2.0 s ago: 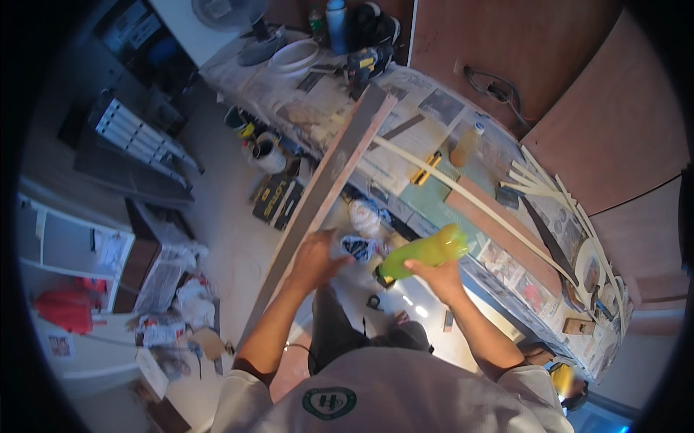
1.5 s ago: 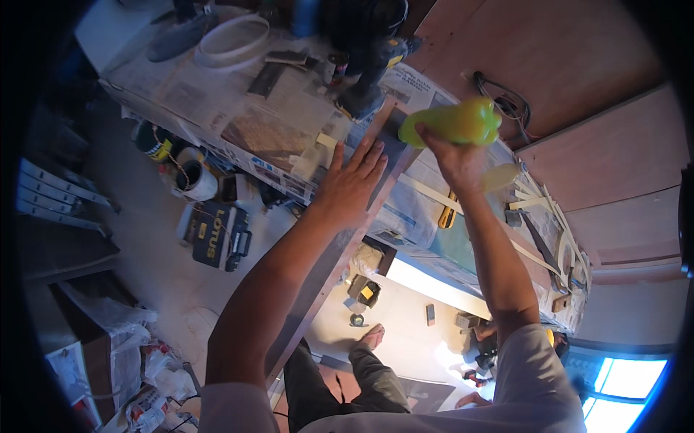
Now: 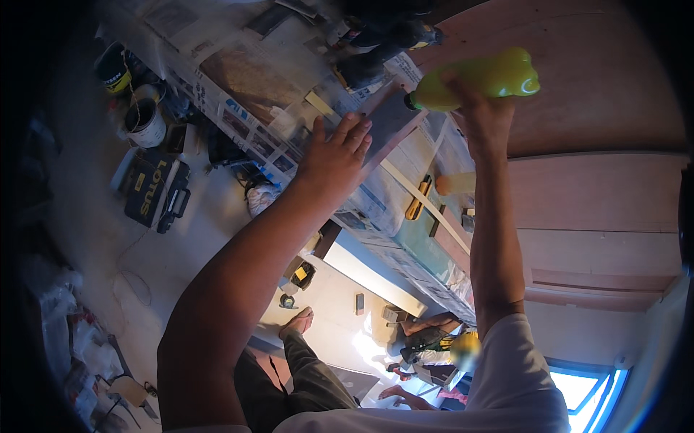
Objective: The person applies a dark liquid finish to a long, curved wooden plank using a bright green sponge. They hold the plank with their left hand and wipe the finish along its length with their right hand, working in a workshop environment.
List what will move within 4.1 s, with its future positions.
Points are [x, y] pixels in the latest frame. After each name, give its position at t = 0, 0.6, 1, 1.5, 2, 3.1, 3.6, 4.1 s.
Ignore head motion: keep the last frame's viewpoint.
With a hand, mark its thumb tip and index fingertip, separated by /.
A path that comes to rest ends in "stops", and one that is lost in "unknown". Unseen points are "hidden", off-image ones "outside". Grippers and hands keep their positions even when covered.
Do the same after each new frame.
bright green plastic bottle: [475, 82] [450, 98] [449, 84] [443, 90] [458, 93] [463, 115] [462, 104] [457, 81]
right hand: [451, 74]/[456, 70] [421, 95]/[439, 85] [420, 88]/[438, 74] [415, 89]/[435, 77] [427, 94]/[445, 81] [436, 110]/[463, 94] [436, 98]/[451, 88] [424, 86]/[443, 73]

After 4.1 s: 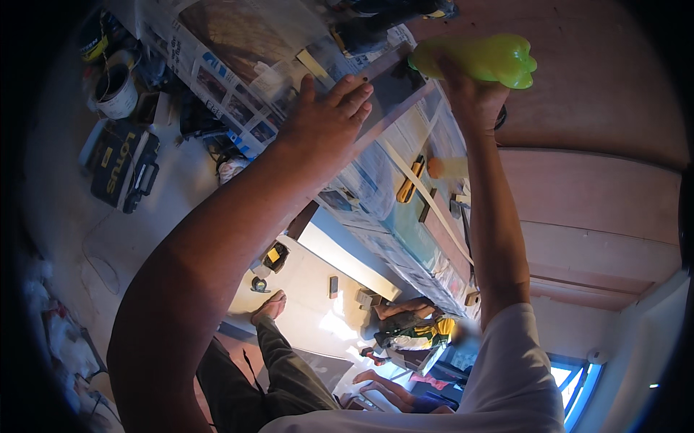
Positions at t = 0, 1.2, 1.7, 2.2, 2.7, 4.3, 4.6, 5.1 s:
bright green plastic bottle: [474, 60] [461, 101] [464, 77] [465, 63] [458, 70] [438, 104] [448, 102] [469, 95]
left hand: [341, 131]/[365, 101] [312, 167]/[335, 137] unknown
right hand: [437, 60]/[459, 49] [413, 103]/[427, 91] [420, 71]/[434, 63] [417, 65]/[433, 56] [411, 70]/[427, 62] [397, 95]/[415, 84] [406, 97]/[418, 87] [418, 98]/[432, 85]

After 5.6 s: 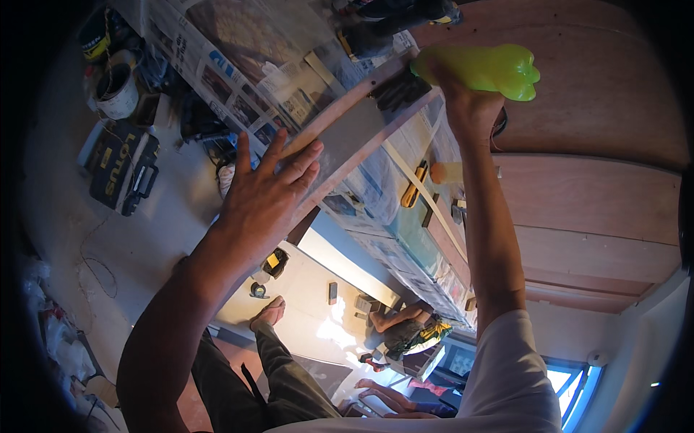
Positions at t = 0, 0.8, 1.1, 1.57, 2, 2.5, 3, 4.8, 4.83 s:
bright green plastic bottle: [476, 69] [459, 99] [453, 117] [475, 109] [465, 111] [440, 132] [456, 88] [398, 163] [403, 155]
right hand: [433, 67]/[451, 58] [412, 93]/[431, 81] [416, 111]/[427, 94] [428, 105]/[441, 94] [414, 114]/[418, 103] [402, 120]/[410, 105] [401, 97]/[416, 86] [359, 158]/[374, 138] [366, 152]/[379, 136]

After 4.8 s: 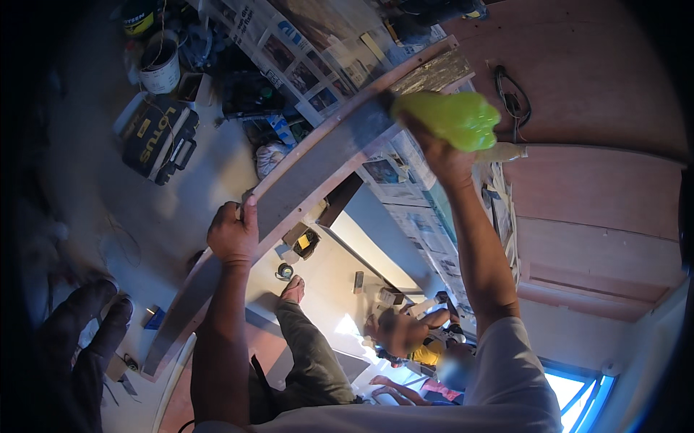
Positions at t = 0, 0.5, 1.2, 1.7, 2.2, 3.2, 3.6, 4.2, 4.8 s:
bright green plastic bottle: [446, 117] [487, 101] [460, 100] [427, 98] [444, 81] [433, 108] [400, 161] [416, 141] [405, 141]
left hand: [250, 199]/[238, 214] [252, 201]/[238, 216] [246, 199]/[235, 213] [246, 199]/[235, 211] [247, 200]/[236, 213] [251, 203]/[237, 211] [273, 222]/[245, 210] [270, 222]/[257, 217] [256, 232]/[244, 228]
right hand: [414, 114]/[426, 100] [442, 103]/[463, 93] [415, 107]/[424, 91] [400, 99]/[399, 83] [396, 95]/[404, 78] [387, 113]/[390, 95] [369, 156]/[366, 138] [382, 133]/[384, 111] [387, 131]/[394, 108]

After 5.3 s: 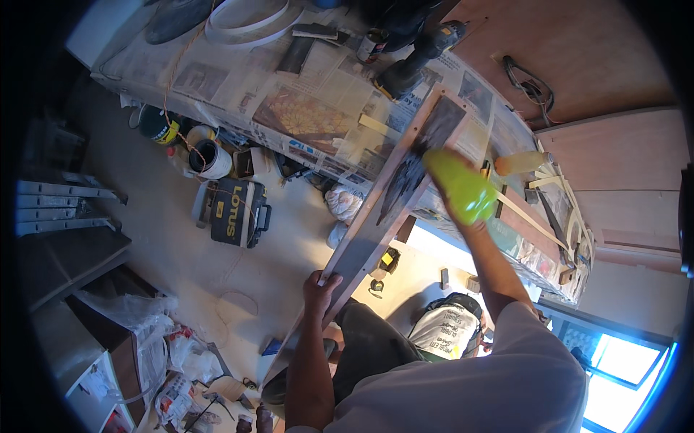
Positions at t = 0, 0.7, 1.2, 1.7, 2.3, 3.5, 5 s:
bright green plastic bottle: [460, 185] [398, 241] [447, 176] [366, 287] [386, 279] [425, 227] [412, 257]
left hand: [339, 276]/[331, 275] [328, 277]/[317, 264] [340, 278]/[325, 271] [332, 282]/[319, 270] [318, 295]/[315, 264] [226, 312]/[217, 298] [256, 314]/[248, 290]
right hand: [436, 178]/[433, 162] [393, 221]/[399, 201] [427, 154]/[433, 143] [362, 264]/[376, 249] [375, 248]/[381, 239] [395, 212]/[402, 204] [378, 227]/[397, 222]

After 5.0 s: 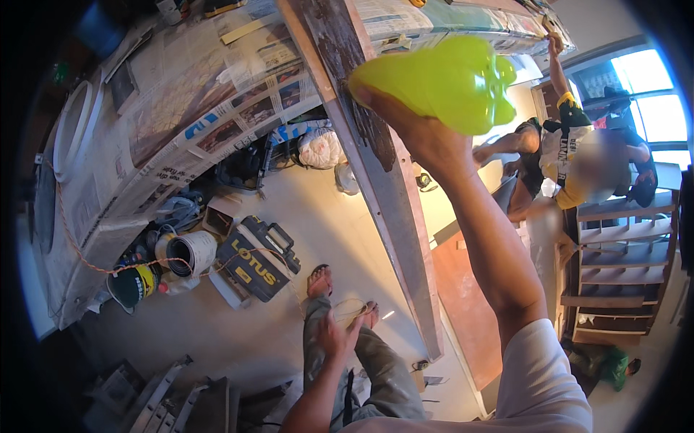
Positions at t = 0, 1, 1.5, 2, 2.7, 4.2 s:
bright green plastic bottle: [436, 84] [415, 86] [443, 170] [434, 185] [441, 244] [436, 181]
left hand: [362, 318]/[333, 307] [400, 223]/[387, 233] [397, 225]/[382, 232] [399, 248]/[385, 253] [402, 249]/[390, 248] [398, 247]/[389, 246]
right hand: [365, 95]/[376, 70] [374, 115]/[369, 102] [398, 176]/[397, 157] [402, 187]/[399, 167] [409, 224]/[420, 195] [385, 183]/[384, 161]

